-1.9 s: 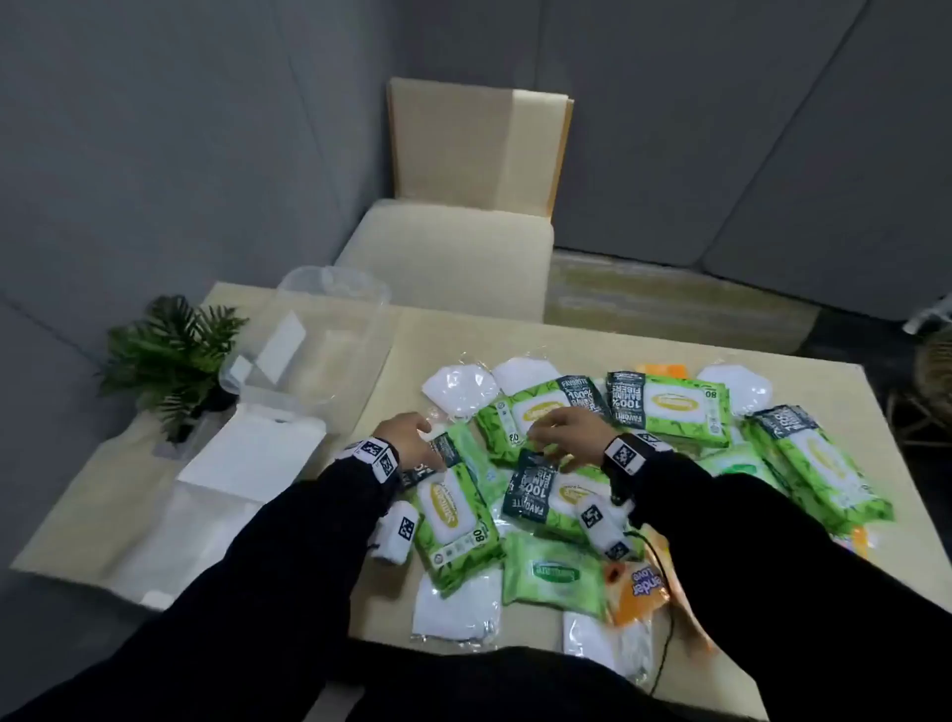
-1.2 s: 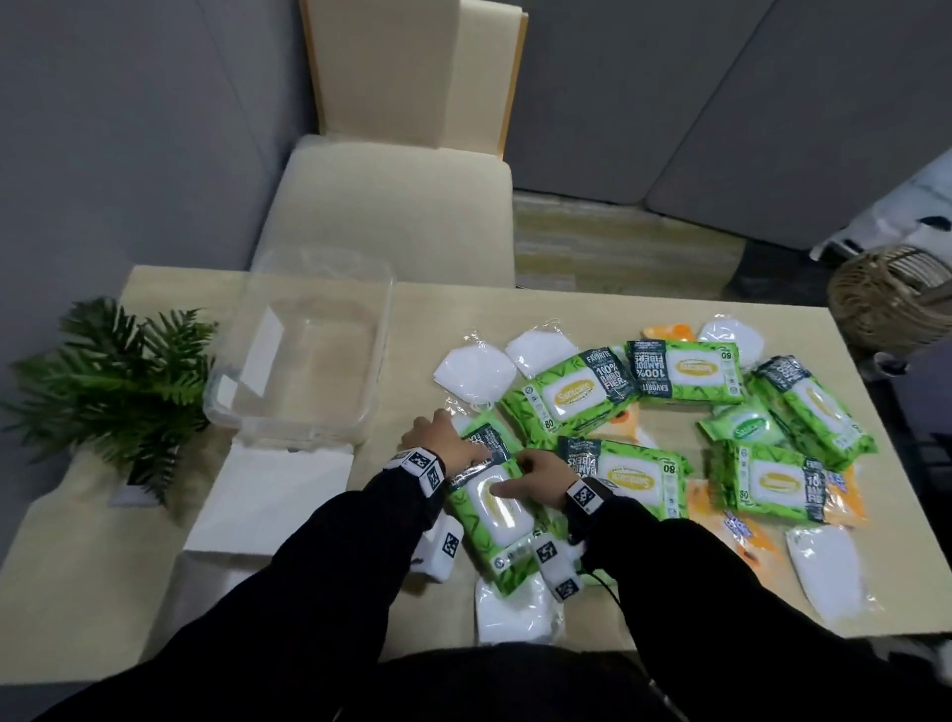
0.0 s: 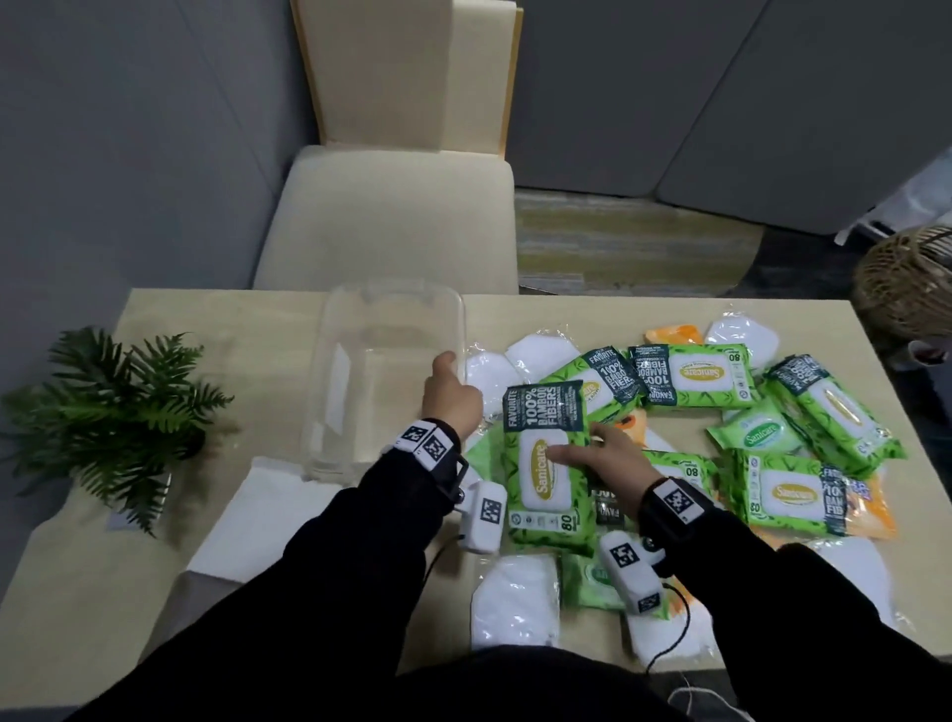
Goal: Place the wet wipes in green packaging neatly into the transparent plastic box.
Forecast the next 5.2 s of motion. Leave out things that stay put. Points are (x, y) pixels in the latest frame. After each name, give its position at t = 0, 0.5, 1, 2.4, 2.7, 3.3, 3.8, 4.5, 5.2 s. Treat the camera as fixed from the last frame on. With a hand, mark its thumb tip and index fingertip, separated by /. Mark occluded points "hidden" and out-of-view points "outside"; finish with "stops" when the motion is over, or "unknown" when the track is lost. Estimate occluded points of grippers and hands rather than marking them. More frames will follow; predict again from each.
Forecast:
transparent plastic box: (387, 380) (399, 399) stops
large green wet wipes pack: (546, 464) (488, 306) (383, 343) (382, 326) stops
large green wet wipes pack: (598, 386) (598, 386) hidden (586, 393) (577, 396) (578, 401) (543, 423) (533, 437) (533, 437)
large green wet wipes pack: (693, 374) (693, 374) (693, 374) (693, 374) (693, 374) (693, 374) (693, 374) (695, 368) (639, 345)
left hand: (468, 392)/(448, 354) (464, 288)/(451, 213) (357, 327)/(365, 310) (575, 413)/(548, 374) (592, 428)/(535, 400) (593, 428)/(568, 408) (546, 437)/(513, 409) (656, 476)/(629, 439) (621, 357)/(608, 346)
right hand: (547, 456)/(566, 440) (505, 331)/(519, 270) (402, 341)/(408, 307) (615, 412)/(634, 411) (606, 407)/(609, 417) (592, 403)/(603, 393) (633, 409)/(631, 410) (698, 372)/(686, 396) (659, 380)/(637, 379)

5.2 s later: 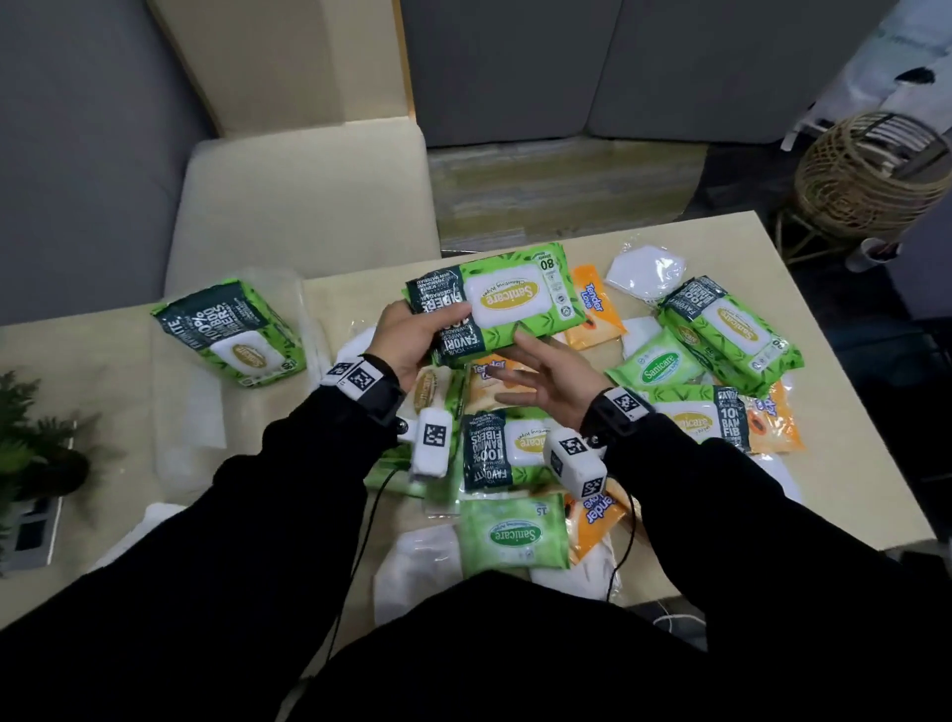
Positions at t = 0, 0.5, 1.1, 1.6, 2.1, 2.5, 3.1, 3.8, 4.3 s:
large green wet wipes pack: (495, 299) (300, 296) (243, 373) (233, 375) (242, 371) (229, 354) stops
large green wet wipes pack: (521, 448) (521, 448) (521, 448) (521, 448) (521, 448) (521, 448) (531, 436) (230, 333) (251, 410)
left hand: (468, 316)/(461, 305) (282, 288)/(264, 249) (221, 364)/(233, 326) (163, 310)/(180, 315) (185, 306)/(144, 291) (443, 392)/(438, 363) (532, 436)/(505, 435) (221, 334)/(202, 293) (219, 405)/(235, 366)
right hand: (515, 333)/(503, 334) (356, 302)/(342, 248) (245, 361)/(252, 338) (221, 345)/(223, 340) (235, 333)/(240, 332) (510, 383)/(521, 372) (530, 464)/(534, 391) (256, 360)/(260, 295) (252, 409)/(250, 398)

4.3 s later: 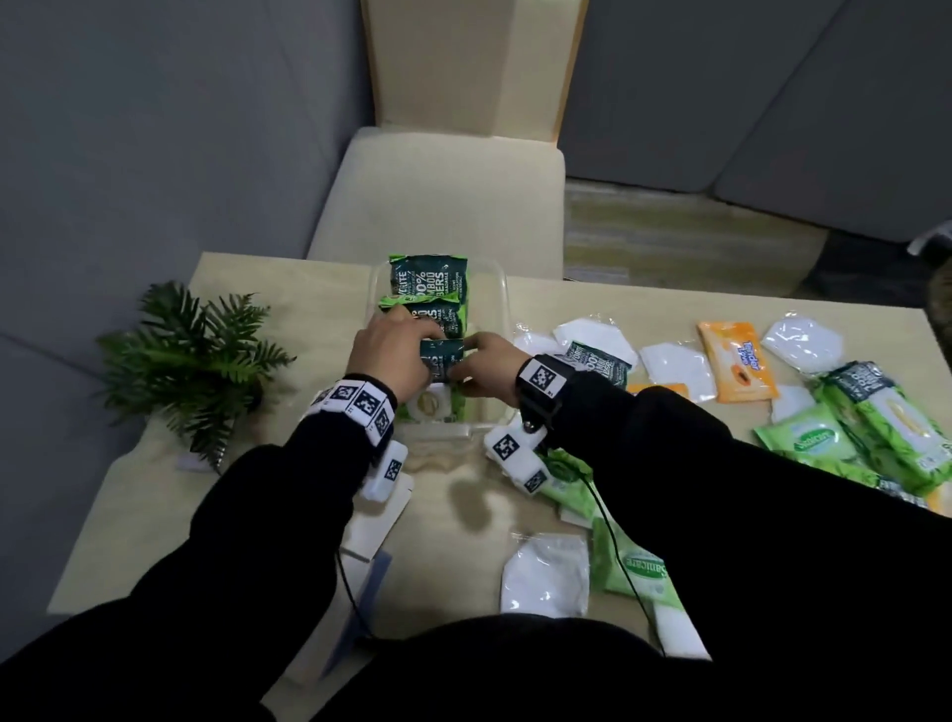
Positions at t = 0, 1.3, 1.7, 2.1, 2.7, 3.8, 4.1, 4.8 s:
large green wet wipes pack: (855, 479) hidden (818, 498) (814, 497) (751, 484) (591, 379) (468, 332) (446, 386)
left hand: (425, 369)/(444, 337) (701, 390)/(697, 382) (831, 492)/(806, 456) (799, 526)/(789, 453) (749, 472)/(730, 448) (594, 398)/(587, 317) (463, 358)/(445, 280) (434, 415)/(430, 357)
right hand: (455, 380)/(456, 369) (678, 397)/(677, 387) (817, 476)/(833, 459) (837, 486)/(843, 463) (823, 450)/(816, 465) (626, 311)/(626, 309) (500, 356)/(509, 290) (469, 417)/(472, 349)

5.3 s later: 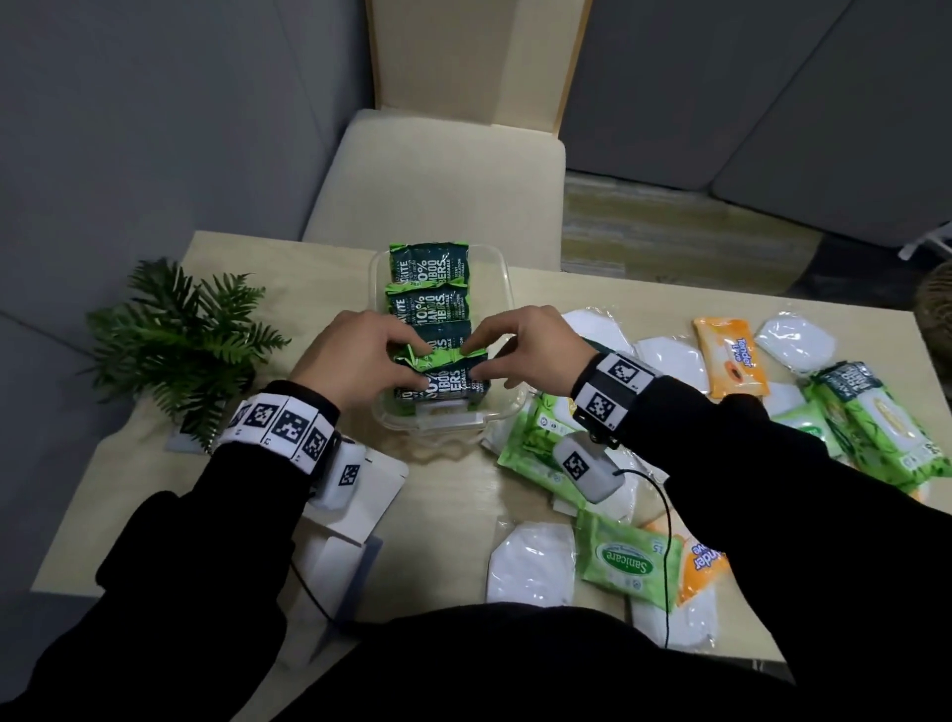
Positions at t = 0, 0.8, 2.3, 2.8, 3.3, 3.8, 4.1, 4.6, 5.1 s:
transparent plastic box: (442, 350) (442, 350) (443, 338) (438, 342) (474, 346) (494, 349) (526, 344) (507, 352) (507, 352)
large green wet wipes pack: (428, 266) (428, 266) (420, 263) (578, 312) stops
large green wet wipes pack: (427, 305) (427, 305) (427, 306) (508, 327) stops
large green wet wipes pack: (436, 336) (436, 336) (428, 345) (498, 304) stops
large green wet wipes pack: (439, 380) (434, 393) (432, 387) (449, 309) stops
left hand: (427, 384)/(426, 349) (384, 320)/(382, 313) (365, 311)/(381, 276) (393, 266)/(369, 259) (442, 344)/(454, 259) (480, 335)/(459, 277) (511, 308)/(492, 264) (747, 387)/(761, 356) (829, 425)/(812, 402)
right hand: (473, 371)/(468, 348) (447, 303)/(459, 336) (445, 249)/(430, 283) (498, 249)/(495, 223) (567, 312)/(564, 304) (590, 375)/(591, 379) (611, 386)/(612, 399) (806, 413)/(820, 403) (862, 456)/(914, 420)

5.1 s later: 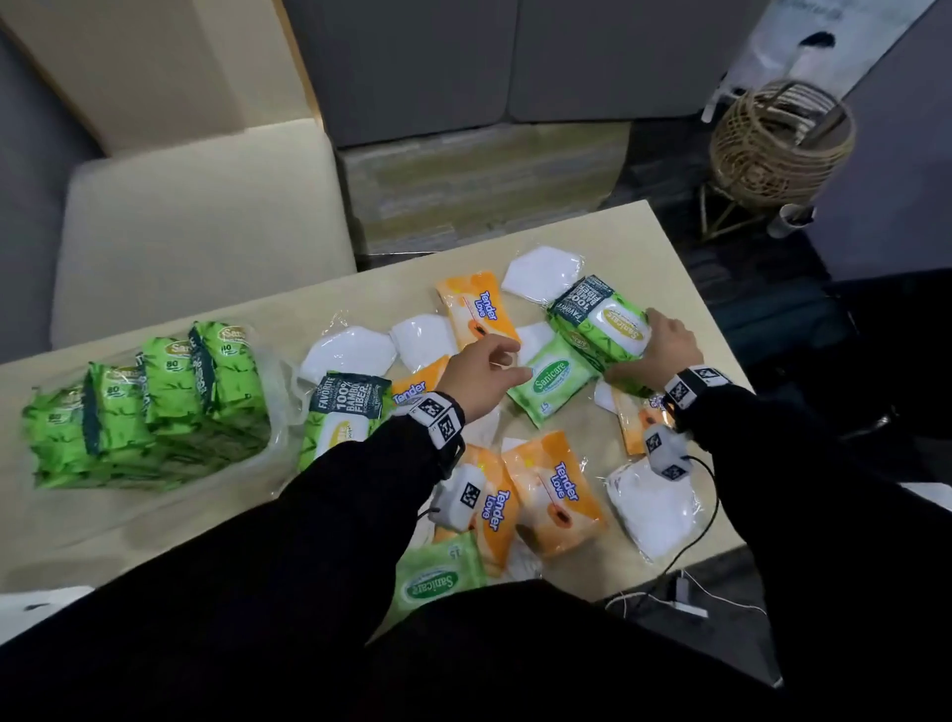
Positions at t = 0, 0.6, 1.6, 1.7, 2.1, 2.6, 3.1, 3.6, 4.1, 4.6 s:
large green wet wipes pack: (607, 327) (495, 350) (107, 430) (118, 440) (142, 445) (135, 457) (171, 457) (201, 460) (181, 469) (183, 468)
left hand: (530, 372)/(519, 351) (481, 342)/(462, 320) (28, 496)/outside (45, 501)/outside (80, 507)/(40, 449) (77, 513)/(71, 445) (102, 480)/(118, 455) (139, 503)/(184, 474) (145, 485)/(146, 508) (169, 505)/(127, 529)
right hand: (606, 374)/(647, 317) (538, 402)/(533, 303) (143, 455)/(150, 377) (149, 461)/(152, 385) (179, 466)/(174, 397) (167, 474)/(161, 410) (200, 456)/(198, 425) (240, 442)/(247, 450) (217, 442)/(222, 451) (220, 450)/(241, 449)

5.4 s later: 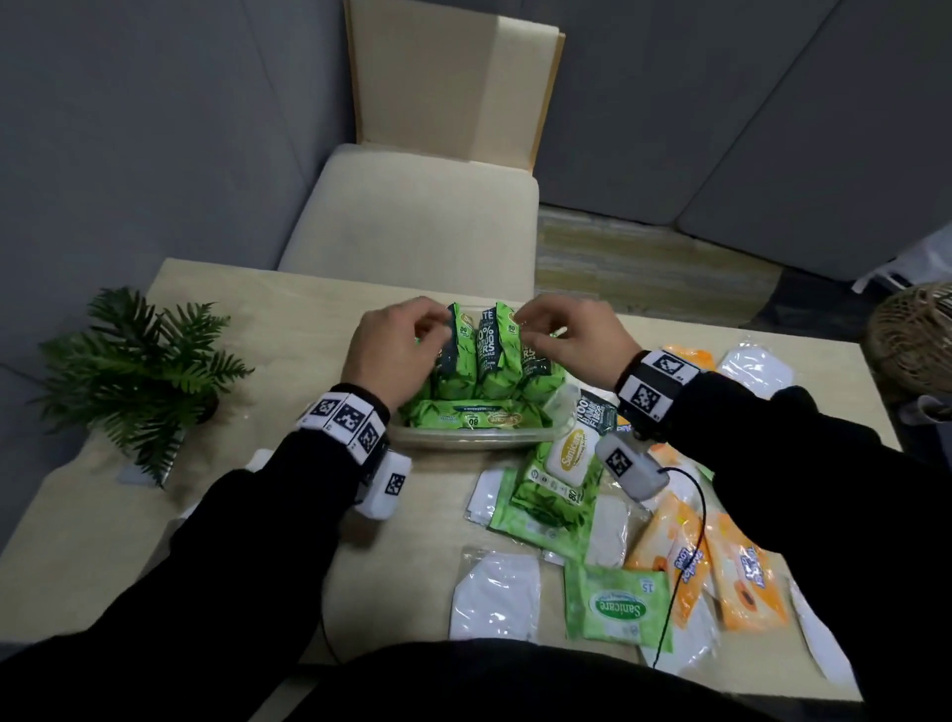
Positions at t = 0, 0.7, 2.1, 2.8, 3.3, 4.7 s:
large green wet wipes pack: (570, 454) (570, 454) (570, 454) (588, 452) (623, 464) (571, 302)
left hand: (446, 328)/(447, 306) (470, 377)/(464, 310) (522, 357)/(516, 326) (560, 491)/(538, 448) (612, 481)/(580, 465) (498, 286)/(495, 285)
right hand: (521, 338)/(515, 318) (502, 370)/(491, 324) (544, 340)/(553, 336) (594, 443)/(609, 448) (626, 461)/(639, 446) (628, 319)/(633, 328)

